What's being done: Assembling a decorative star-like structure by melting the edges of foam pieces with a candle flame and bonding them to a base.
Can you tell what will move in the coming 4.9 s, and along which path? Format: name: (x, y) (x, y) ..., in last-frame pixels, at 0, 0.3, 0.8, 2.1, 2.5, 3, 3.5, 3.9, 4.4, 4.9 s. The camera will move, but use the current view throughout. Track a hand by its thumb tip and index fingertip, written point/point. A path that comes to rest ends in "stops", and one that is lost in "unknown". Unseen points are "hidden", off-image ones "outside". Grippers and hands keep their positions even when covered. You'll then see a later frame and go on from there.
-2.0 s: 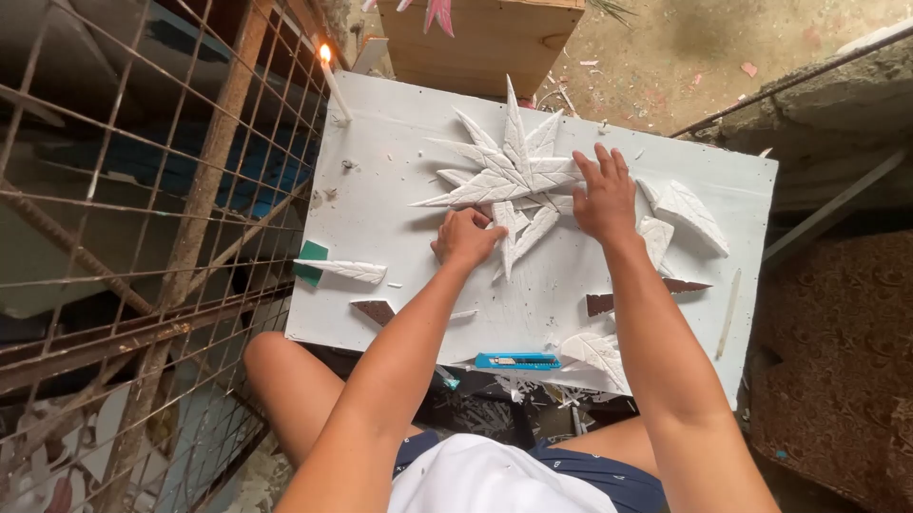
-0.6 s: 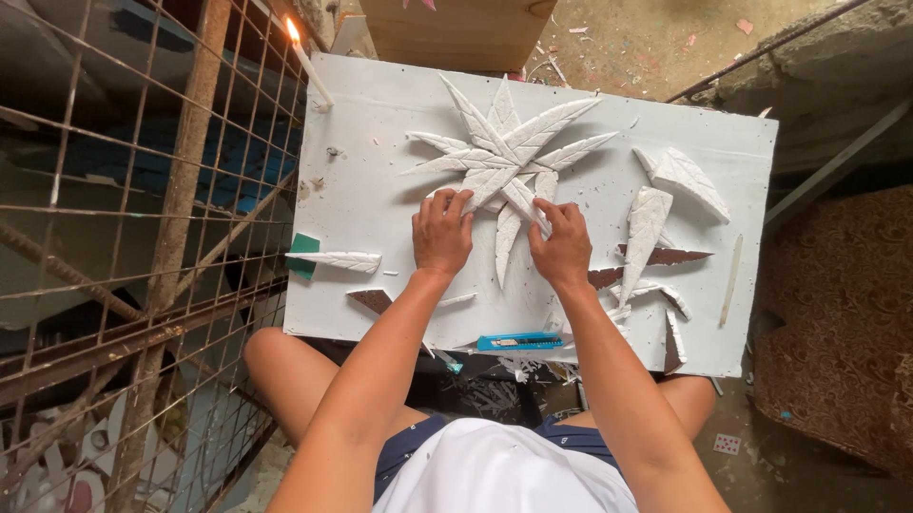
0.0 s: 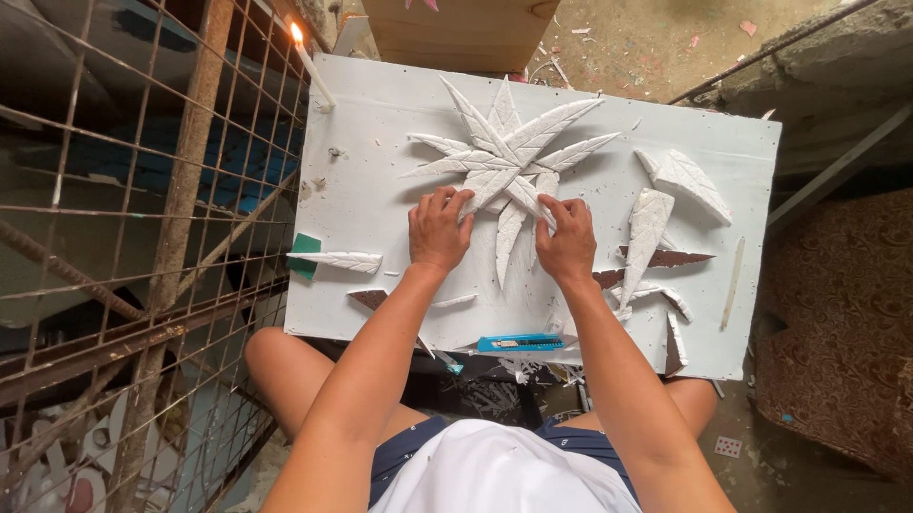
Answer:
narrow white foam leaf: (532, 204) (533, 203) (533, 202) (529, 197) (531, 189) (532, 183) (535, 183) (542, 200) stops
wide curved white foam leaf: (693, 182) (693, 182) (693, 182) (693, 182) (693, 182) (693, 182) (693, 182) (690, 174) (586, 163) (562, 168)
left hand: (468, 217)/(470, 198) (474, 232)/(486, 202) (510, 243)/(489, 207) (517, 240)/(497, 207) (516, 240)/(498, 206) (512, 238)/(509, 194) (516, 237)/(518, 184) (519, 242)/(517, 180) stops
right hand: (545, 220)/(542, 200) (545, 219)/(544, 198) (541, 224)/(543, 197) (533, 218)/(531, 205) (541, 210)/(537, 197) (543, 208)/(532, 196) (545, 209)/(534, 194) (706, 196)/(714, 169) (600, 195)/(608, 170) (566, 201)/(572, 180)

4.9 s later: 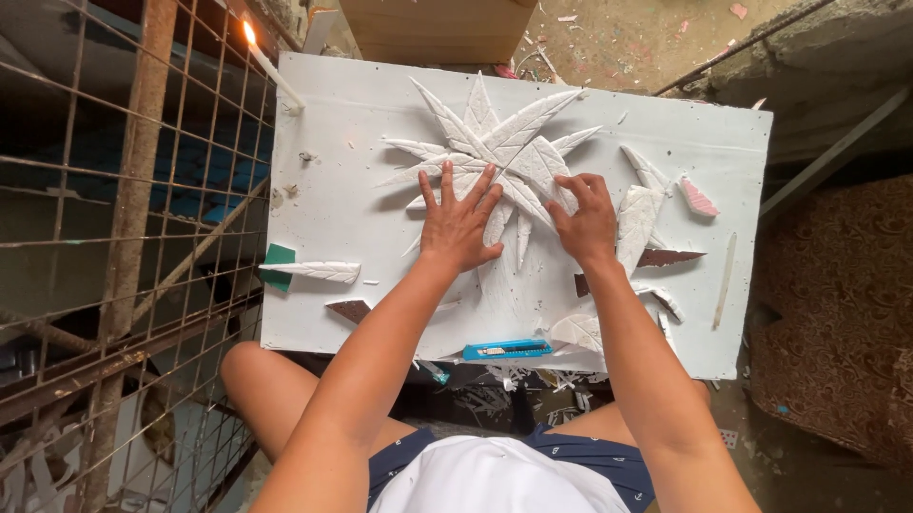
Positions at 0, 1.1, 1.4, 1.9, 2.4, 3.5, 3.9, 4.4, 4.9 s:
narrow white foam leaf: (528, 201) (528, 201) (528, 201) (528, 201) (512, 221) (526, 228) (511, 207) (510, 207) (498, 221)
left hand: (497, 249)/(499, 188) (505, 252)/(496, 195) (486, 209)/(506, 174) (472, 192)/(499, 180) (463, 206)/(498, 179) (469, 189)/(499, 180) stops
right hand: (550, 202)/(557, 180) (548, 208)/(553, 185) (562, 201)/(551, 185) (538, 212)/(537, 197) (522, 238)/(523, 231) (539, 248)/(538, 234) (526, 225)/(519, 213) (525, 225)/(518, 214) (490, 251)/(488, 235)

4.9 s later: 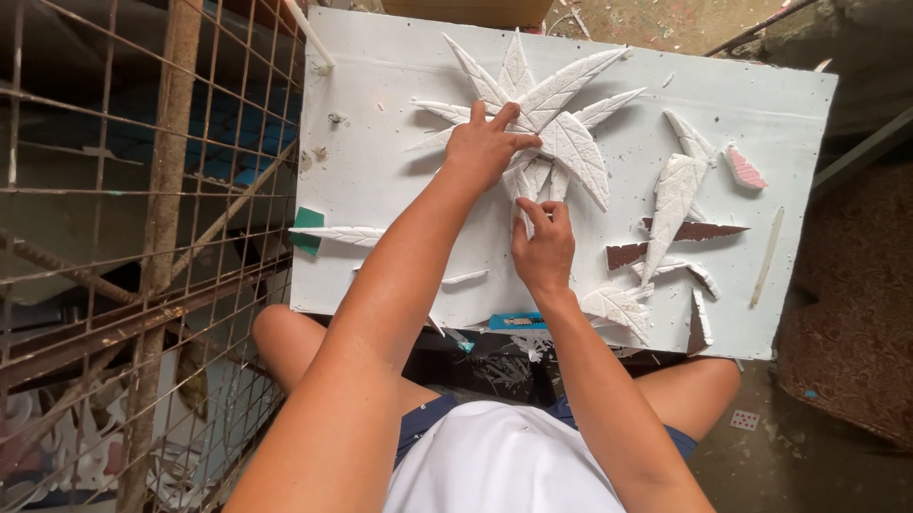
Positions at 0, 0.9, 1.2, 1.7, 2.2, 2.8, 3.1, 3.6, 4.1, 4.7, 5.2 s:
narrow white foam leaf: (531, 188) (545, 180) (545, 174) (560, 195) (570, 252) stops
small white foam leaf: hidden hidden hidden hidden (700, 213) (700, 213) (704, 208) (712, 200) (723, 203) (543, 186) (531, 181)
short foam leaf with brown back: (626, 255) (626, 255) (626, 255) (626, 255) (626, 255) (626, 255) (638, 236) (613, 236) stops
left hand: (497, 154)/(533, 145) (489, 169)/(533, 146) (517, 171)/(532, 141) (507, 173)/(538, 138) (487, 177)/(532, 140) (484, 171)/(532, 141) (484, 168)/(533, 140) (485, 168)/(532, 141) (487, 159)/(536, 142) (484, 170)/(532, 141) (517, 167)/(531, 140)
right hand: (521, 220)/(520, 203) (554, 205)/(544, 194) (559, 194)/(548, 184) (562, 218)/(562, 199) (702, 250)/(706, 233) (643, 262)/(643, 233) (645, 261)/(649, 215) (710, 207)/(730, 200) (723, 225)/(739, 225) (544, 205)/(557, 200) (528, 197)/(538, 194)

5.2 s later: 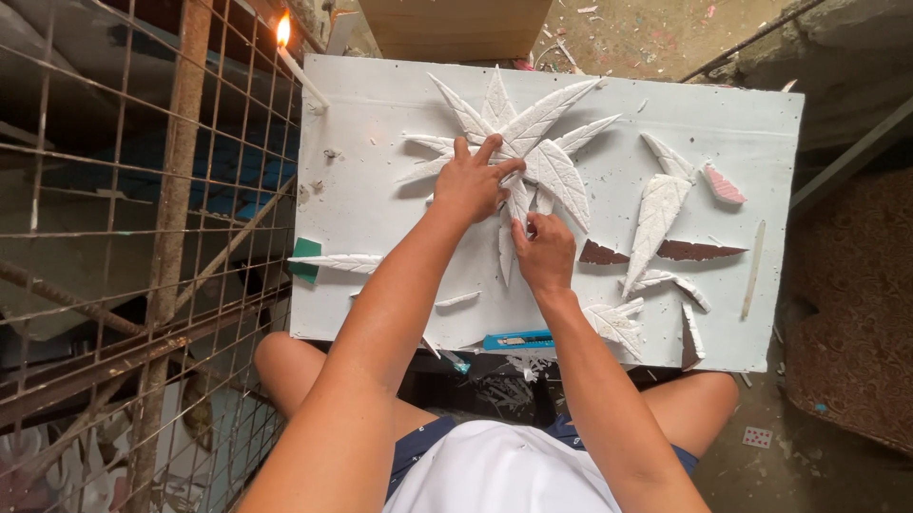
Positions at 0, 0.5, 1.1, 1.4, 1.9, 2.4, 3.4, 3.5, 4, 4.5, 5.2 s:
long white foam leaf with brown back: (658, 218) (658, 218) (658, 218) (658, 218) (658, 218) (617, 226) (598, 199) stops
slim pointed white foam leaf: (666, 157) (666, 157) (666, 157) (666, 157) (653, 148) (656, 155) (622, 252) (577, 251) (517, 210) stops
left hand: (503, 191)/(516, 166) (504, 191)/(515, 164) (502, 191)/(514, 165) (502, 191)/(515, 164) (502, 191)/(515, 163) (502, 193)/(515, 163) (499, 214)/(516, 161) (498, 215)/(516, 162) (497, 213)/(517, 161) (492, 195)/(514, 167) (501, 192)/(514, 165)
right hand: (516, 219)/(526, 216) (651, 291)/(652, 279) (699, 207)/(699, 194) (565, 205)/(577, 170) (643, 157)/(650, 142) (655, 158)/(692, 135) (613, 256)/(607, 244) (587, 240)/(585, 229) (515, 225)/(534, 226) (502, 217)/(516, 223) (577, 267)/(609, 225)

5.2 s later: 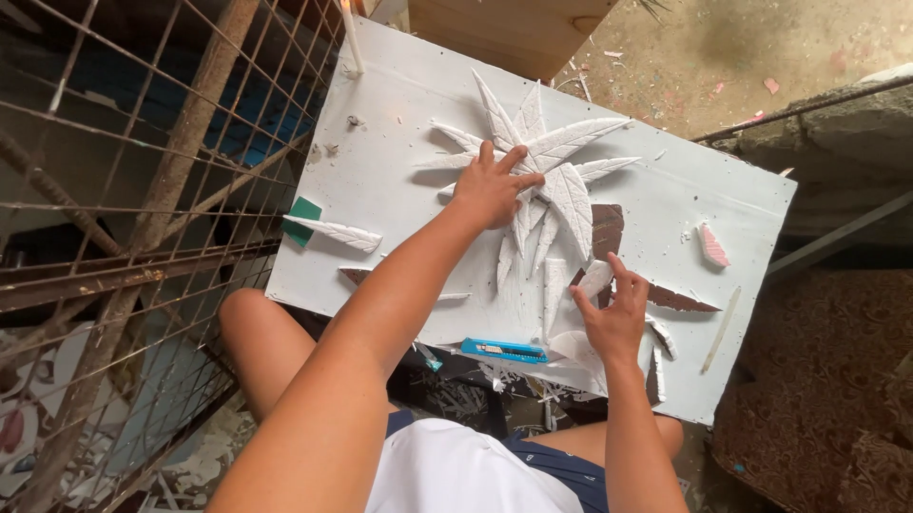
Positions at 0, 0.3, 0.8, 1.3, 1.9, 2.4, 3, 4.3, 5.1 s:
long white foam leaf with brown back: (606, 231) (625, 241) (621, 231) (633, 219) stops
slim pointed white foam leaf: (522, 224) (522, 224) (522, 224) (522, 224) (522, 224) (518, 220) (514, 208) (513, 201) (523, 198)
short foam leaf with brown back: (595, 279) (616, 286) hidden hidden (609, 289) (609, 289) hidden hidden hidden
left hand: (517, 202)/(536, 180) (517, 204)/(536, 181) (517, 204)/(536, 181) (518, 206)/(537, 168) (515, 203)/(486, 164) (518, 200)/(497, 157) (501, 196)/(501, 182) (505, 254)/(518, 207) (504, 260)/(512, 216)
right hand: (573, 291)/(612, 258) (597, 295)/(638, 260) (595, 250)/(618, 223) (569, 217)/(577, 187) (570, 208)/(575, 187) (559, 215)/(572, 180) stops

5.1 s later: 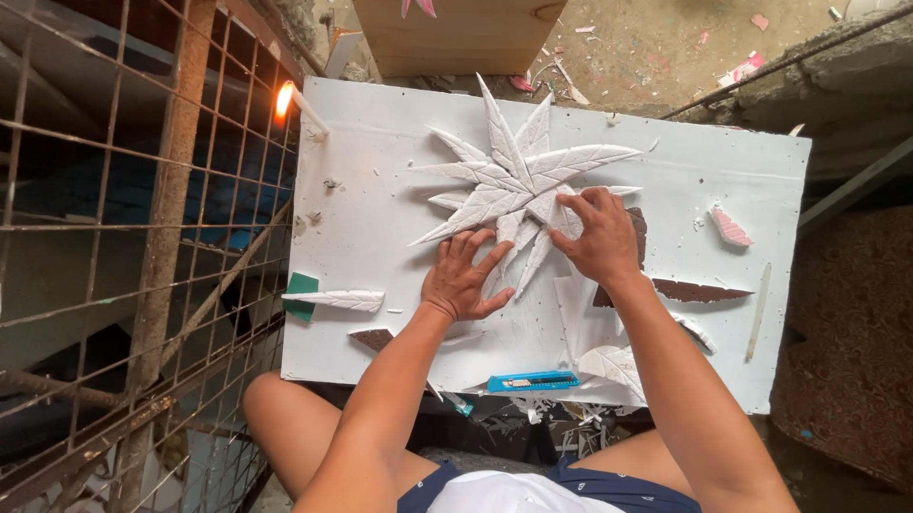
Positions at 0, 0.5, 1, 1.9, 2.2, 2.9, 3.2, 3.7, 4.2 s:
right hand: (554, 229)/(561, 201) (553, 226)/(566, 195) (560, 223)/(570, 194) (566, 242)/(570, 211) (568, 239)/(568, 210) (570, 236)/(566, 212) (569, 234)/(565, 213) (567, 237)/(568, 210) (612, 238)/(617, 211)

